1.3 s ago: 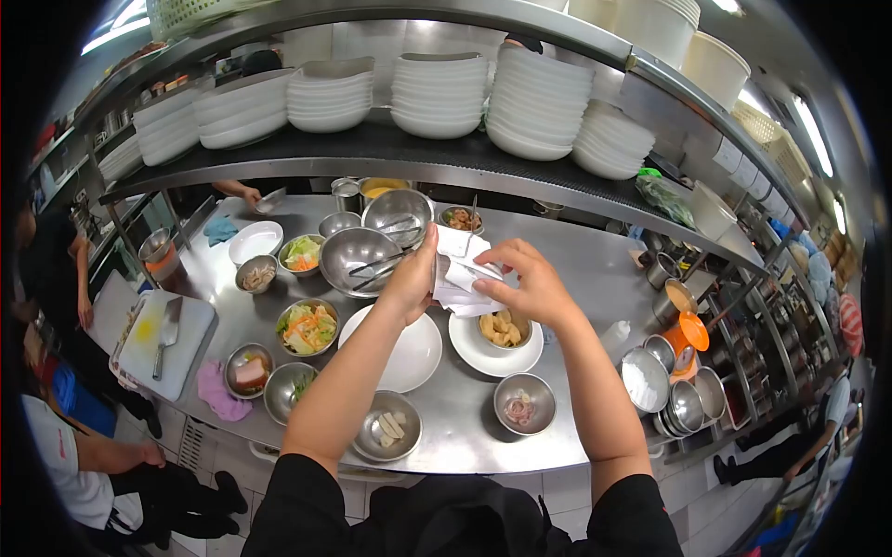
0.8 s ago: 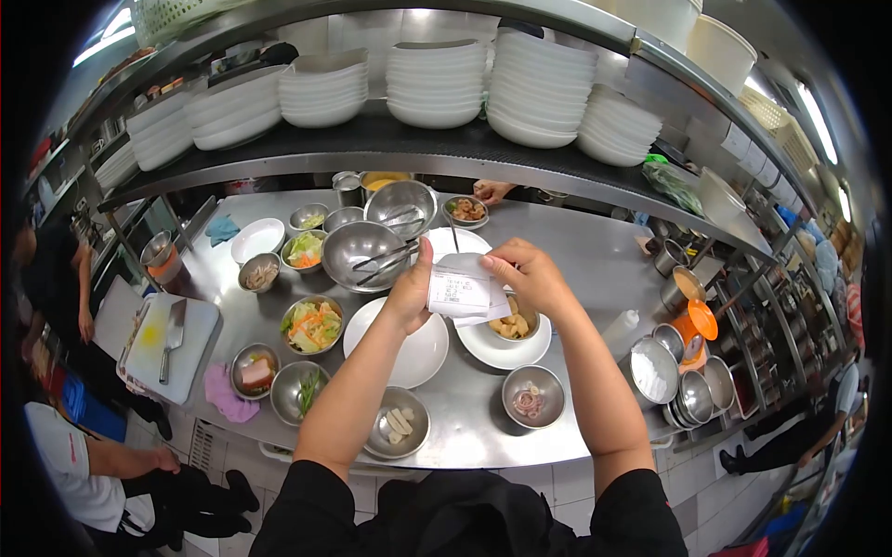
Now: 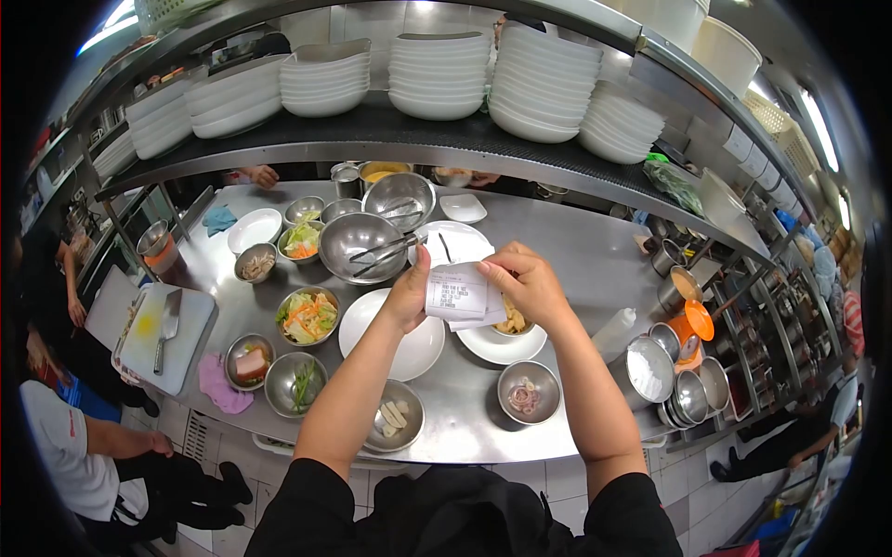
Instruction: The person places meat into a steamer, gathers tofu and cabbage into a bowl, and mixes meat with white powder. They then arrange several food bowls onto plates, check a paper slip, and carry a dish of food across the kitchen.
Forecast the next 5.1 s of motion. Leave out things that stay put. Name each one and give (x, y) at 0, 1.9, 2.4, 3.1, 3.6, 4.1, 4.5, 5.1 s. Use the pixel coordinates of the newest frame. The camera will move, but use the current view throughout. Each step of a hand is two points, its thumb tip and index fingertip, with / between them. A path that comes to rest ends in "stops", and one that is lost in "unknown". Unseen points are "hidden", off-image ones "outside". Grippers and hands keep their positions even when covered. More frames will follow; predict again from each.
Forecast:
white paper order slips: (459, 291) (467, 306) stops
left hand: (418, 242)/(460, 253) (428, 262)/(467, 269) (428, 263)/(465, 268) stops

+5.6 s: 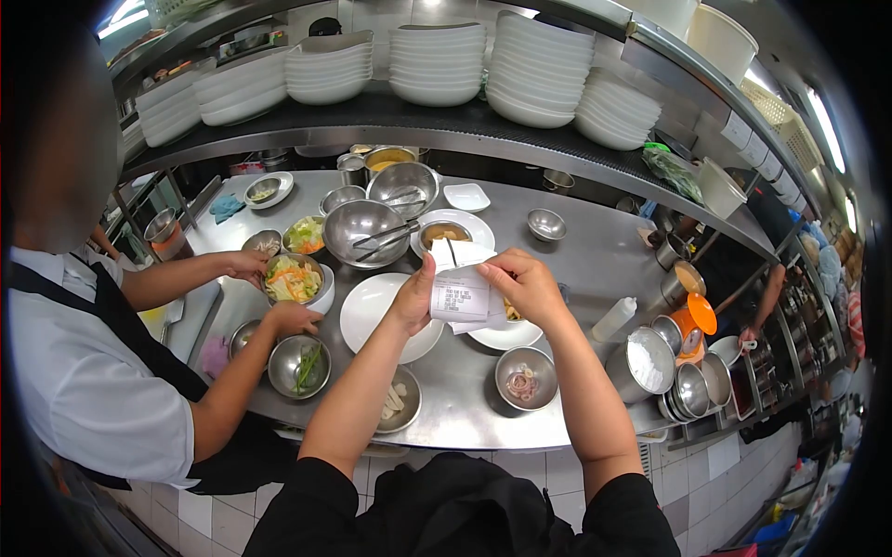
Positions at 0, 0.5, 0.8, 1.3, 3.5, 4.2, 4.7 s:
right hand: (483, 267)/(484, 266) (487, 270)/(490, 271) (495, 272)/(496, 272) (498, 275)/(499, 273) (530, 377)/(524, 369) (546, 241)/(554, 227) (556, 256)/(560, 256)

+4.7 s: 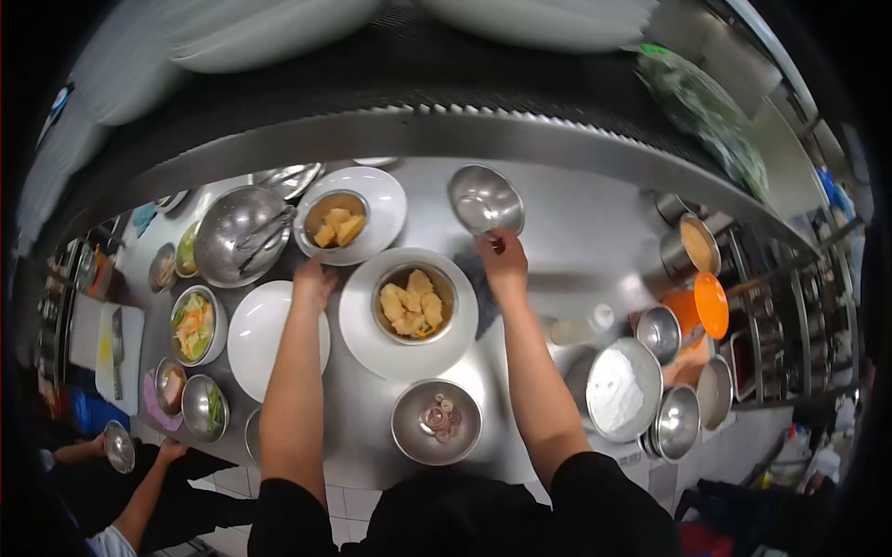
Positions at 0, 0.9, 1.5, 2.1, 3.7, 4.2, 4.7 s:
small empty steel bowl: (485, 202) (664, 340) (664, 340) (664, 340) hidden hidden hidden
large round white plate: (408, 317) (400, 308) (387, 292) stops
steel bowl of fried pieces: (414, 302) (407, 295) (391, 280) stops
grey-blue cloth: (478, 285) (478, 285) (478, 330) (500, 384) stops
left hand: (320, 249)/(325, 252) (355, 273)/(347, 265) (335, 378)/(327, 356) (409, 497)/(407, 501) unknown
right hand: (483, 241)/(493, 236) (635, 394)/(642, 379) (473, 339)/(472, 328) (691, 348)/(693, 348) unknown

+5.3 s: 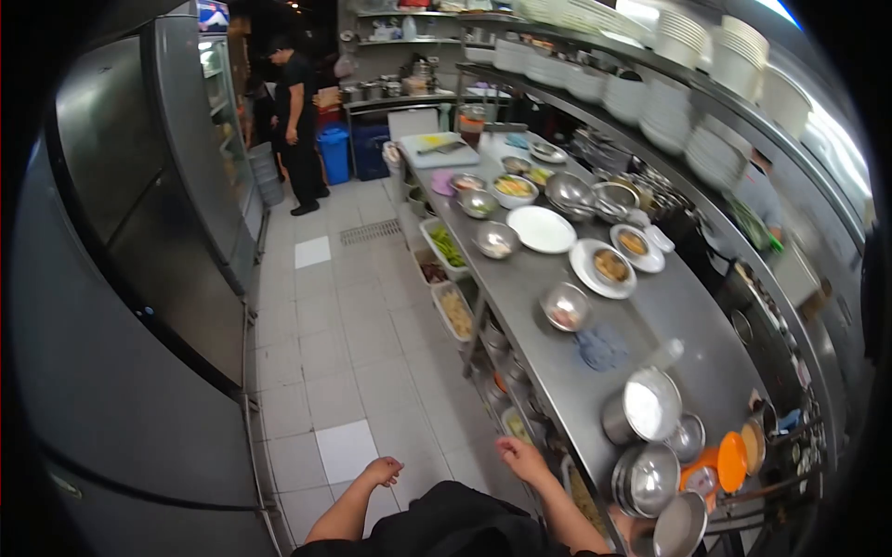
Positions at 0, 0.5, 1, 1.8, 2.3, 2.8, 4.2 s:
steel mixing bowl: hidden hidden hidden (393, 85) (393, 85) (396, 91) (335, 88)
left hand: (401, 461)/(398, 465) (290, 417)/(290, 423) (290, 321)/(289, 331) (307, 207)/(306, 210) (331, 147)/(330, 151) (356, 92)/(356, 93) (334, 84)/(333, 85)
right hand: (507, 450)/(502, 443) (454, 402)/(456, 406) (369, 223)/(371, 226) (363, 144)/(363, 146) (375, 98)/(376, 98) (402, 88)/(406, 85) (365, 88)/(363, 87)

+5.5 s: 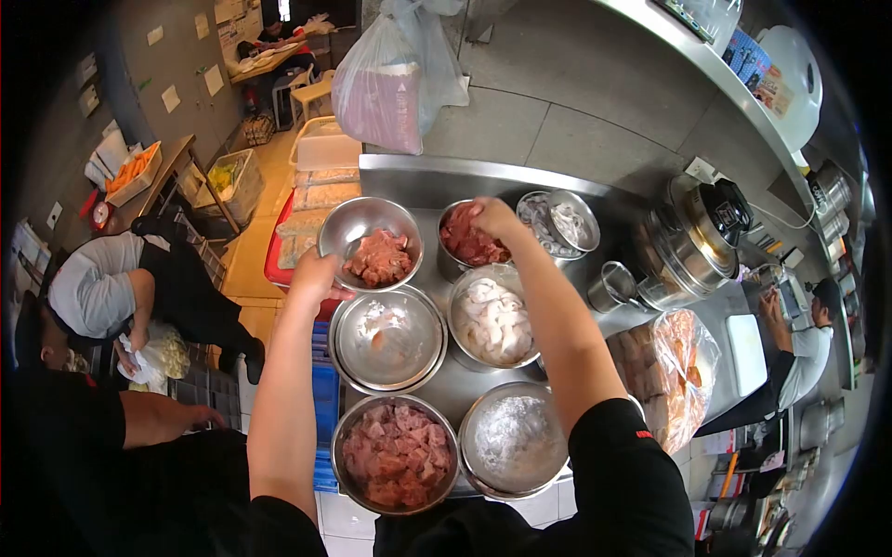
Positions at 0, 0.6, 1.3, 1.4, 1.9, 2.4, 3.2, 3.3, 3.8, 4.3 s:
steel mixing bowl: (369, 244) (442, 241) (388, 259) (383, 262) (297, 426) outside hidden hidden hidden hidden
portion of raw red meat slices: (379, 258) (446, 250) (388, 275) (382, 279) (300, 467) outside hidden hidden hidden hidden
left hand: (338, 253)/(342, 247) (408, 255)/(411, 245) (347, 277)/(355, 261) (339, 280)/(347, 262) (260, 483)/(258, 453) outside unknown
right hand: (474, 219)/(465, 211) (444, 200)/(436, 200) (459, 219)/(447, 202) (444, 240)/(426, 232) (348, 410)/(336, 400) outside unknown

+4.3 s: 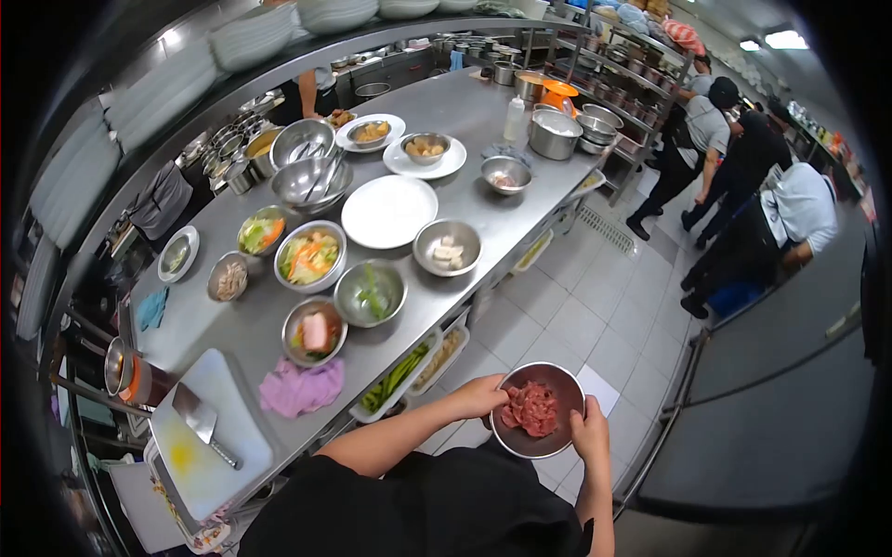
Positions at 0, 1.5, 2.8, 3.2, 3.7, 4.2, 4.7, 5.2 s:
steel mixing bowl: (538, 409) (562, 87) (553, 163) (535, 147) (516, 128) (486, 136) (485, 132) (505, 123)
portion of raw red meat slices: (530, 409) (561, 91) (556, 169) (537, 155) (517, 138) (484, 138) (483, 134) (505, 128)
left hand: (506, 394)/(516, 386) (560, 156)/(556, 161) (543, 167)/(536, 170) (522, 147)/(512, 155) (500, 124)/(494, 131) (464, 132)/(461, 139) (465, 131)/(462, 140) (470, 105)/(471, 118)
right hand: (576, 409)/(581, 400) (575, 85)/(575, 89) (557, 152)/(554, 154) (549, 120)/(541, 120) (513, 138)/(495, 130) (487, 134)/(470, 124) (487, 133)/(474, 128) (522, 119)/(515, 119)

